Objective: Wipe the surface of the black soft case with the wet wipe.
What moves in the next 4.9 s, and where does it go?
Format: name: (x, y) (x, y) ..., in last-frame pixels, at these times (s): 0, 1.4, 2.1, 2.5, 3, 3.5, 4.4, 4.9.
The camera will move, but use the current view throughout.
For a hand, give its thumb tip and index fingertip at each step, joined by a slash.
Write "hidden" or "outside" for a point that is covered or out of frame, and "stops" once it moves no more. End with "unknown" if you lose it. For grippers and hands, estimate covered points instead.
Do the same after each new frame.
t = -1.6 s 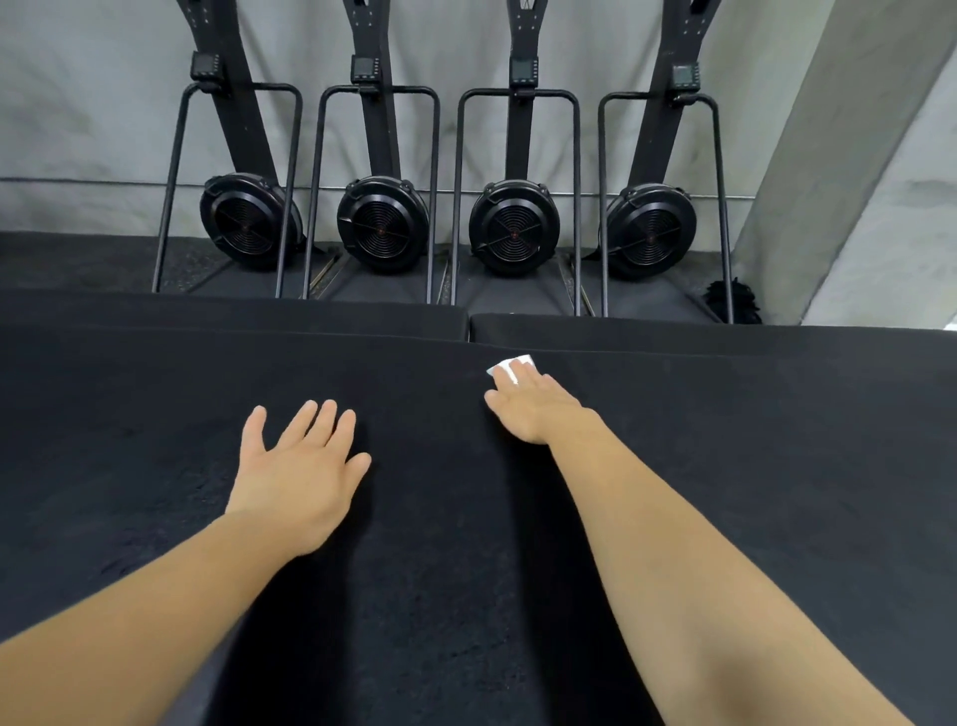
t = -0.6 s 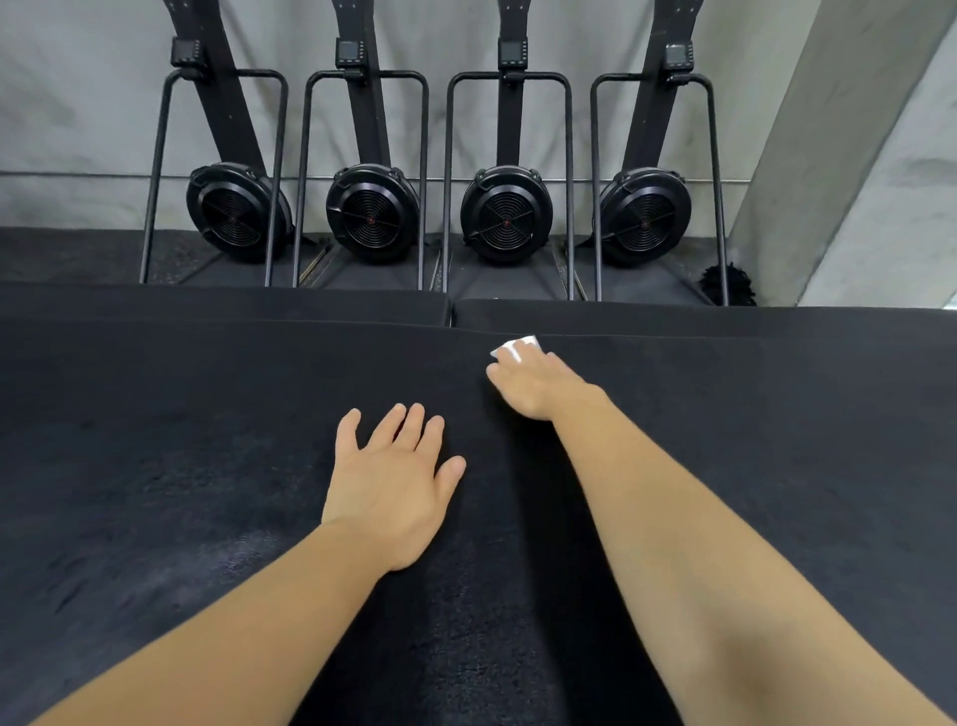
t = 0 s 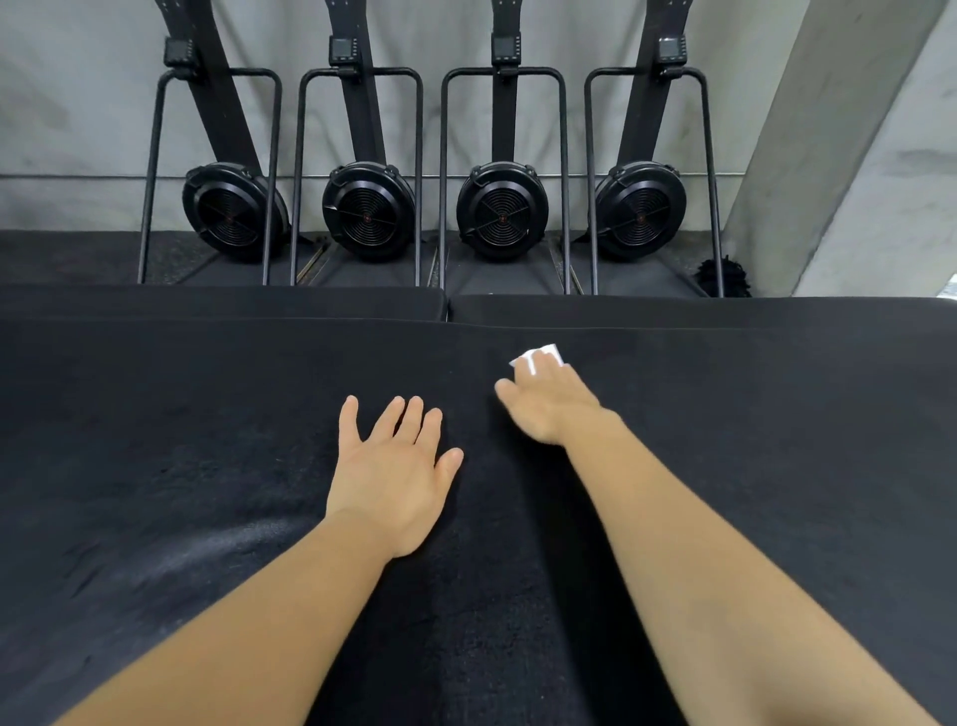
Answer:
white wet wipe: (538, 358) (503, 406) (493, 411) (569, 390) (548, 410) (582, 405) (565, 430) (582, 444)
right hand: (503, 379)/(513, 362) (481, 434)/(472, 415) (449, 436)/(469, 407) (543, 412)/(540, 396) (509, 436)/(521, 413) (555, 429)/(549, 412) (534, 456)/(531, 434) (535, 475)/(551, 442)

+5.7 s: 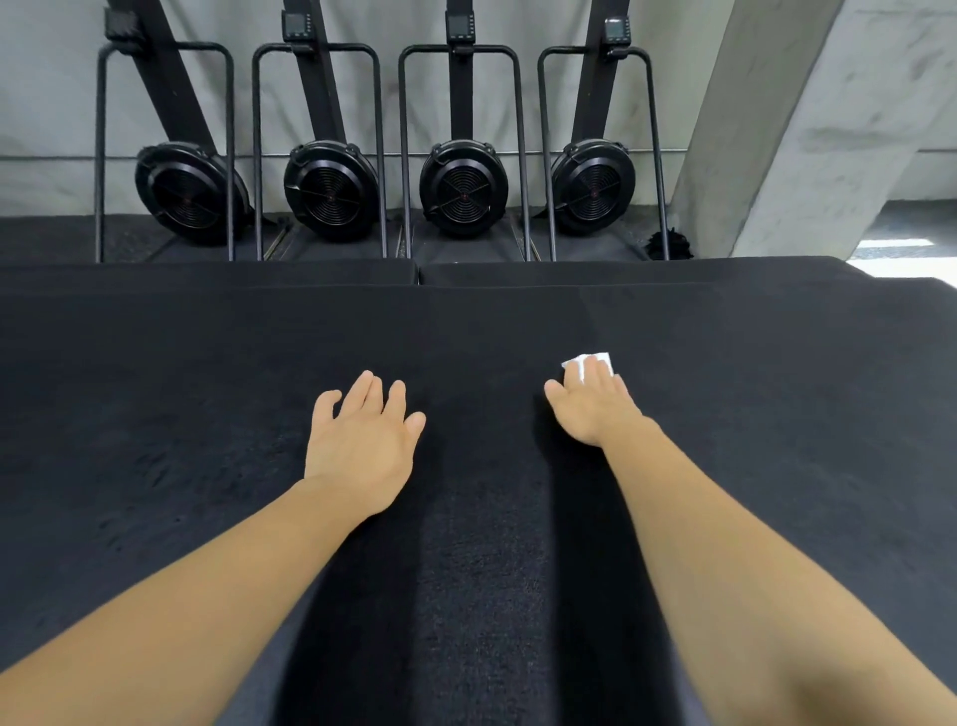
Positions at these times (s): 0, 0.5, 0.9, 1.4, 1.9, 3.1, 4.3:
white wet wipe: (588, 365) (436, 428) (588, 386) (441, 454) (592, 400) (541, 456) (483, 515)
left hand: (410, 411)/(395, 371) (373, 455)/(360, 445) (382, 461)/(359, 428) (377, 466)/(358, 453) (381, 461)/(357, 431) stops
right hand: (553, 381)/(565, 363) (408, 468)/(418, 426) (559, 407)/(562, 385) (402, 493)/(420, 447) (563, 422)/(566, 397) (496, 485)/(511, 452) (426, 564)/(449, 510)

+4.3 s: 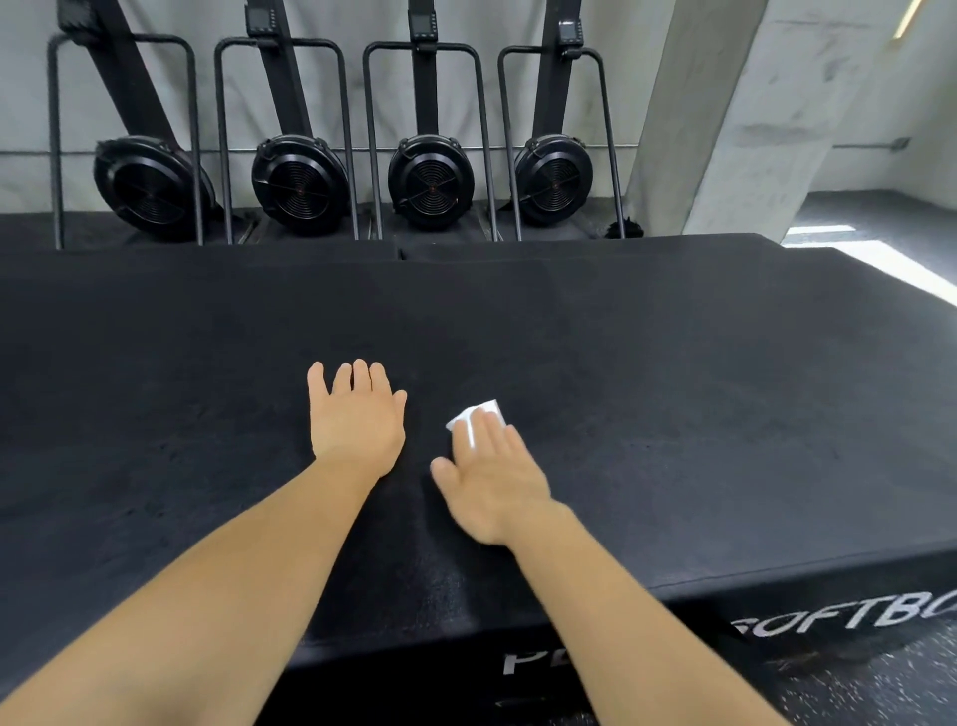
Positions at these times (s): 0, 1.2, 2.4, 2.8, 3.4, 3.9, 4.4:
white wet wipe: (477, 419) (476, 461) (513, 471) (607, 448) (530, 504) (569, 502) (549, 531)
left hand: (394, 389)/(369, 370) (422, 446)/(399, 450) (425, 443)/(394, 449) (425, 443)/(394, 446) (424, 447)/(392, 463) (429, 446)/(392, 460) (478, 457)/(442, 474)
right hand: (436, 452)/(449, 421) (440, 507)/(447, 457) (497, 513)/(484, 478) (571, 476)/(576, 448) (508, 555)/(497, 509) (525, 546)/(533, 503) (539, 597)/(513, 541)

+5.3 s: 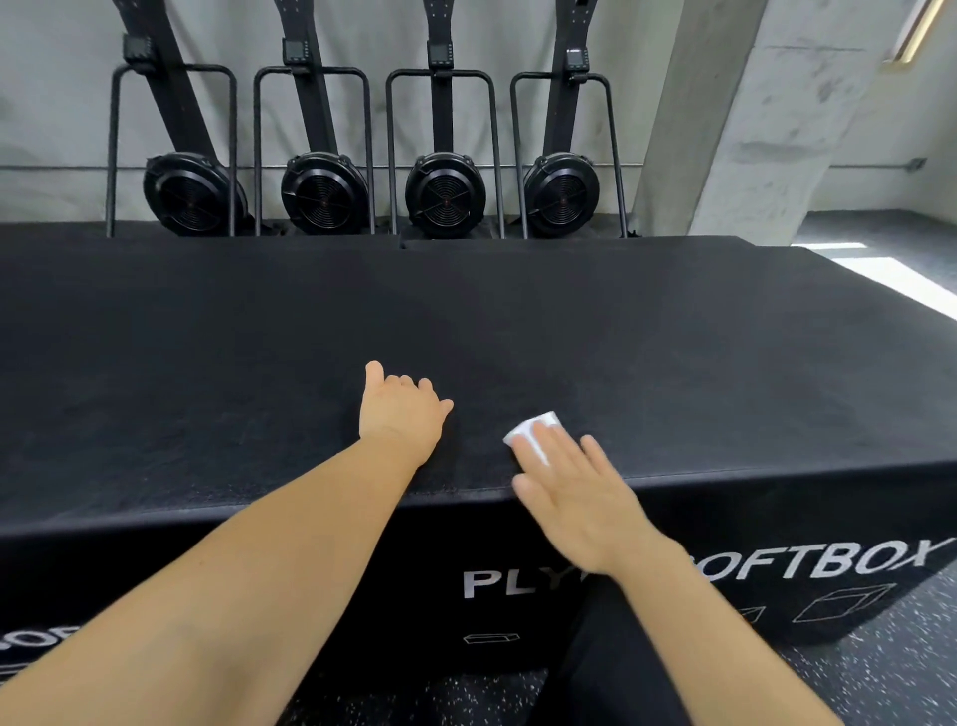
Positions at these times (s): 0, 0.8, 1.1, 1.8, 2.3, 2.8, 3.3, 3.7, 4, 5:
white wet wipe: (534, 433) (503, 416) (565, 393) (473, 381) (598, 354) (473, 368) (582, 343) (569, 351) (469, 362) (517, 354)
right hand: (527, 472)/(510, 450) (466, 448)/(484, 413) (548, 419)/(540, 400) (443, 402)/(458, 381) (579, 368)/(575, 360) (442, 389)/(454, 368) (568, 359)/(560, 351) (532, 366)/(552, 349) (447, 380)/(449, 366) (485, 374)/(497, 354)

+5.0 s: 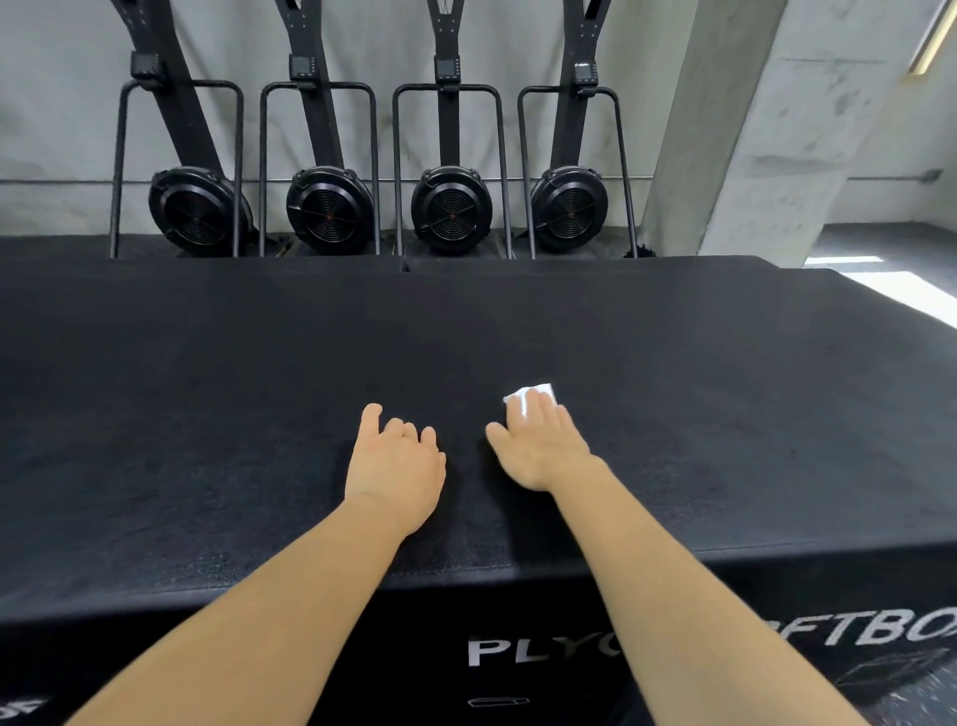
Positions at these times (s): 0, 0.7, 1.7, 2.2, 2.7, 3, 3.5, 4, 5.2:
white wet wipe: (529, 397) (625, 364) (613, 337) (480, 342) (605, 324) (506, 330) (574, 315) (512, 322) (463, 325)
left hand: (436, 443)/(414, 449) (431, 378)/(410, 396) (430, 355)/(416, 364) (430, 357)/(416, 368) (430, 355)/(415, 366) (430, 356)/(415, 364) (430, 356)/(416, 360) (430, 356)/(417, 365) (426, 364)/(419, 367)
right hand: (493, 421)/(507, 395) (606, 381)/(604, 367) (590, 351)/(594, 340) (451, 364)/(464, 342) (583, 333)/(591, 325) (472, 345)/(489, 332) (554, 329)/(556, 321) (483, 340)/(494, 330) (439, 340)/(447, 328)

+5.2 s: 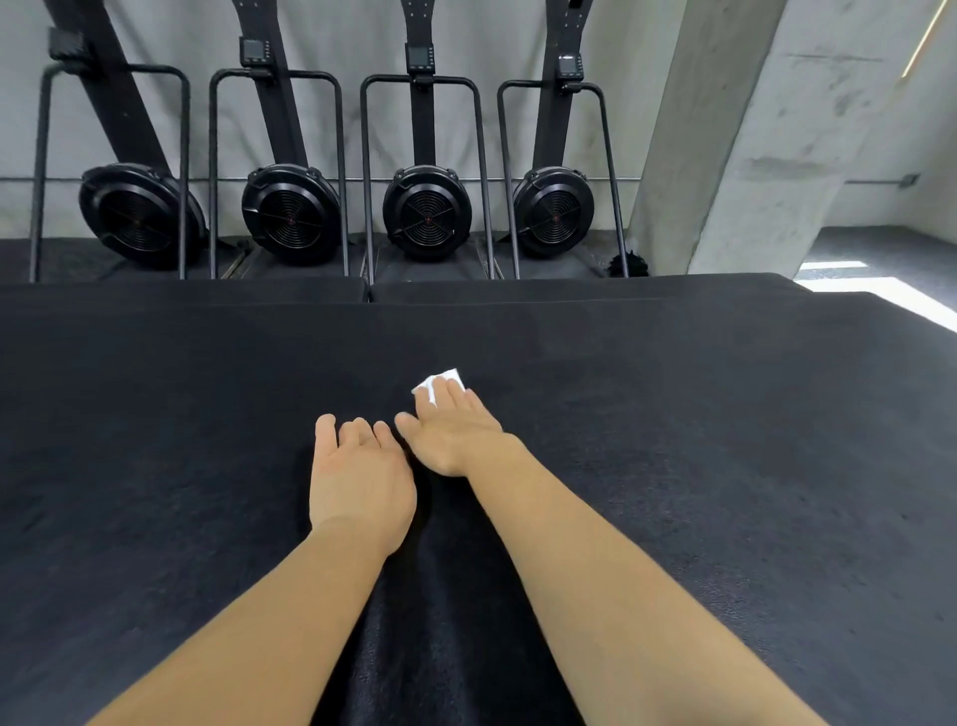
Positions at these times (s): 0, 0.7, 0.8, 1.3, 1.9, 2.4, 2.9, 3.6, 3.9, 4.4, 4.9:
white wet wipe: (438, 385) (608, 343) (602, 345) (539, 330) (523, 334) (583, 315) (495, 320) (561, 302) (471, 308) (589, 296) (474, 318)
left hand: (385, 453)/(377, 453) (435, 394)/(431, 412) (459, 388)/(449, 397) (491, 370)/(465, 362) (491, 374)/(471, 386) (491, 374)/(466, 368) (493, 375)/(468, 373) (491, 375)/(463, 355) (492, 375)/(464, 355) (492, 374)/(464, 352) (495, 371)/(467, 364)
right hand: (405, 412)/(418, 386) (589, 360)/(591, 346) (573, 362)/(582, 347) (530, 354)/(519, 339) (504, 351)/(502, 343) (569, 327)/(561, 320) (474, 338)/(476, 324) (537, 313)/(545, 308) (454, 324)/(453, 314) (573, 308)/(575, 301) (465, 336)/(457, 323)

